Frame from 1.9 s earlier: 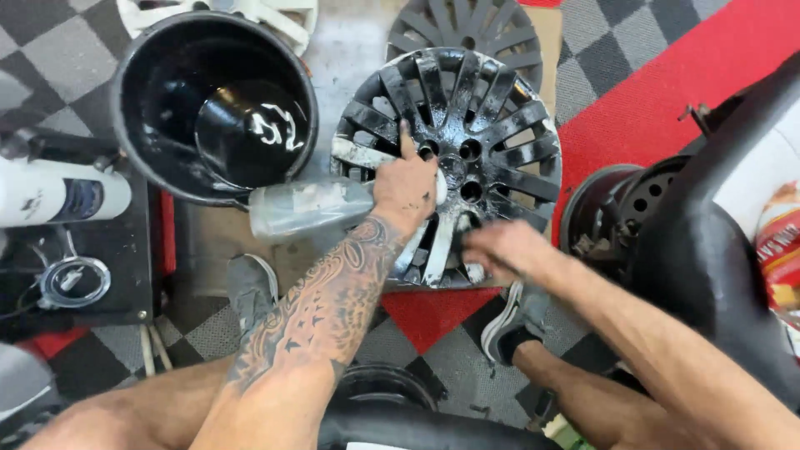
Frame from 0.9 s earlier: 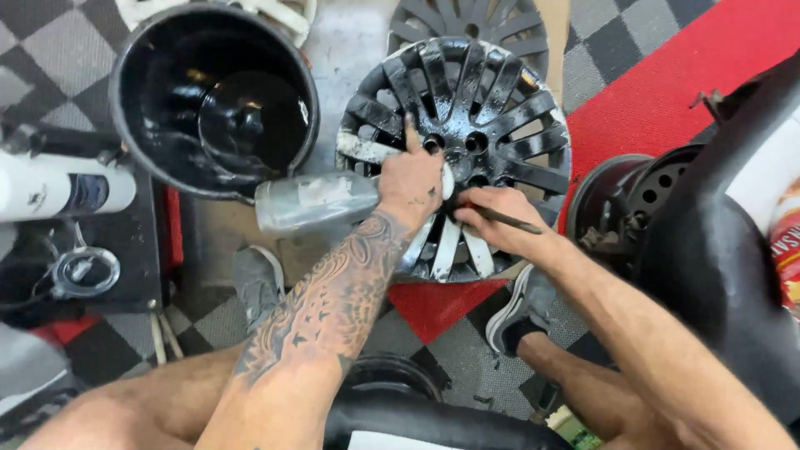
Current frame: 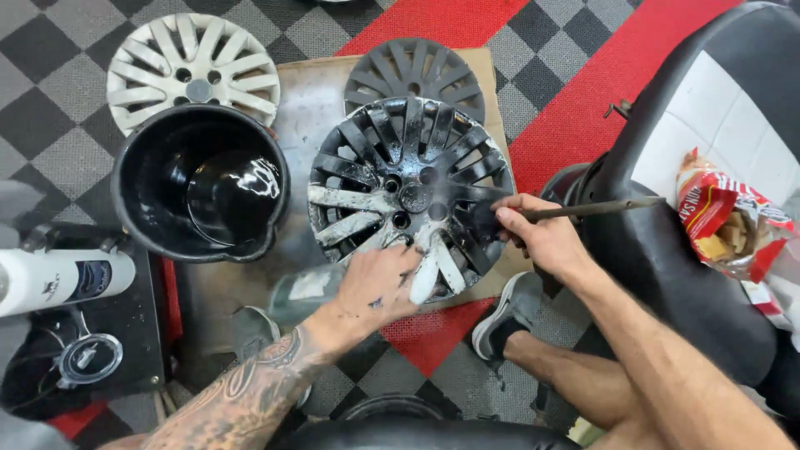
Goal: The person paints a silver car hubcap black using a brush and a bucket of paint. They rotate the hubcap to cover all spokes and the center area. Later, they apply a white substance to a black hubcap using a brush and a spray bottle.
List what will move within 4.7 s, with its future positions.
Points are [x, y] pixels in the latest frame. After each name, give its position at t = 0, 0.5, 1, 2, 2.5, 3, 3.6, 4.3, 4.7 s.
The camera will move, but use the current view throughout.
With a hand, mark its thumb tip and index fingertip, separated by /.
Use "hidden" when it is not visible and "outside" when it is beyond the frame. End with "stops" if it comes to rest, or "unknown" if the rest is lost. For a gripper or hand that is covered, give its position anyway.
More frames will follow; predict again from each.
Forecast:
clear spray bottle with white nozzle: [328, 289] [378, 300] [385, 280] [298, 263] [310, 248] [308, 261] [307, 247] stops
long-handled brush: [562, 212] [513, 212] [540, 209] [485, 218] [502, 241] [503, 259] [490, 266] [478, 241] [504, 268]
left hand: [419, 282]/[415, 266] [436, 301]/[418, 286] [436, 268]/[422, 214] [404, 236]/[393, 186] [395, 212]/[401, 190] [389, 208]/[394, 189] [388, 209]/[399, 190] stops
right hand: [497, 211]/[492, 207] [476, 208]/[458, 223] [465, 222]/[462, 203] [456, 220]/[462, 212] [459, 237]/[462, 231] [462, 242]/[464, 238] [453, 253]/[454, 246] [444, 249]/[446, 242] [460, 264]/[461, 264]

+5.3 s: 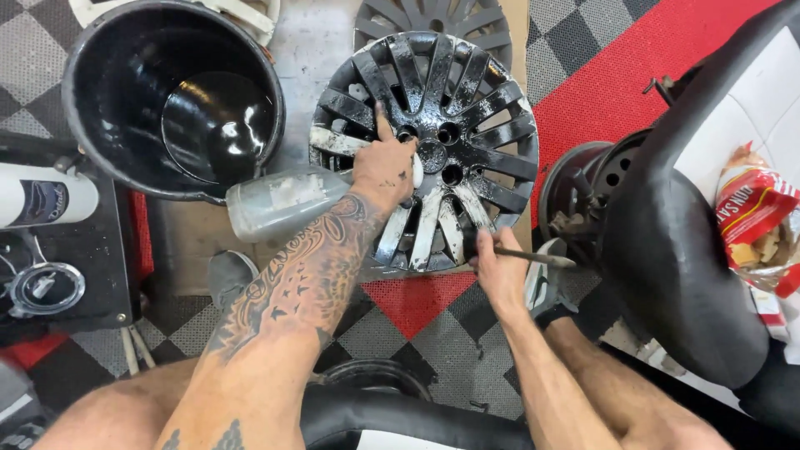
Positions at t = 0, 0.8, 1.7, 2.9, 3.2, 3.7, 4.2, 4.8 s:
clear spray bottle with white nozzle: [301, 200] [301, 201] [305, 204] [305, 202] [315, 206] stops
long-handled brush: [520, 255] [481, 285] [461, 286] [484, 246] [438, 272] [425, 272] [426, 288] [436, 235]
right hand: [482, 235]/[477, 249] [449, 257]/[450, 268] [432, 257]/[429, 269] [440, 225]/[445, 231] [410, 248]/[409, 258] [389, 249]/[393, 258] [389, 264]/[394, 270] [400, 244]/[406, 250]

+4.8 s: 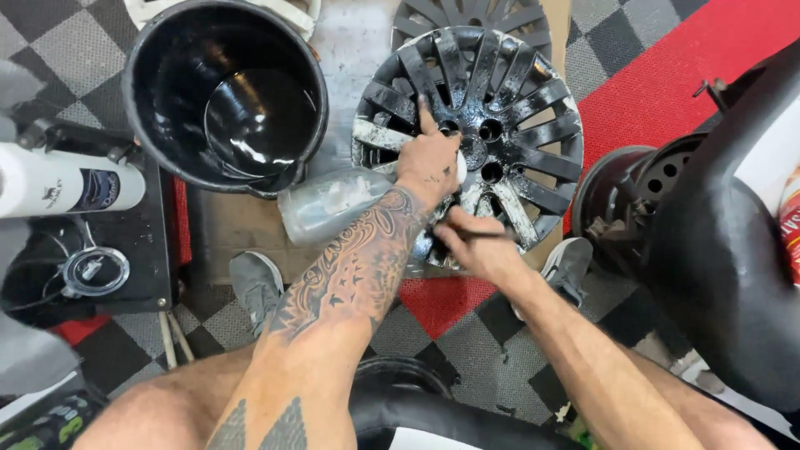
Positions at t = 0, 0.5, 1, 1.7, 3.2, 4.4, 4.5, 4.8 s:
clear spray bottle with white nozzle: [350, 201] [351, 210] [344, 217] [327, 232] [342, 242] [343, 240] [344, 238] [335, 227]
long-handled brush: [470, 234] [439, 267] [435, 294] [582, 263] [454, 272] [460, 276] [465, 289] [462, 279]
left hand: [448, 168]/[460, 136] [449, 168]/[461, 137] [446, 171]/[460, 142] [440, 190]/[436, 146] [442, 176]/[447, 149] [445, 183]/[446, 150] stops
right hand: [434, 242]/[439, 248] [419, 251]/[429, 256] [421, 265]/[431, 266] [534, 245]/[536, 245] [429, 261]/[434, 260] [434, 263]/[435, 267] [433, 272]/[435, 272] [427, 274]/[430, 274]

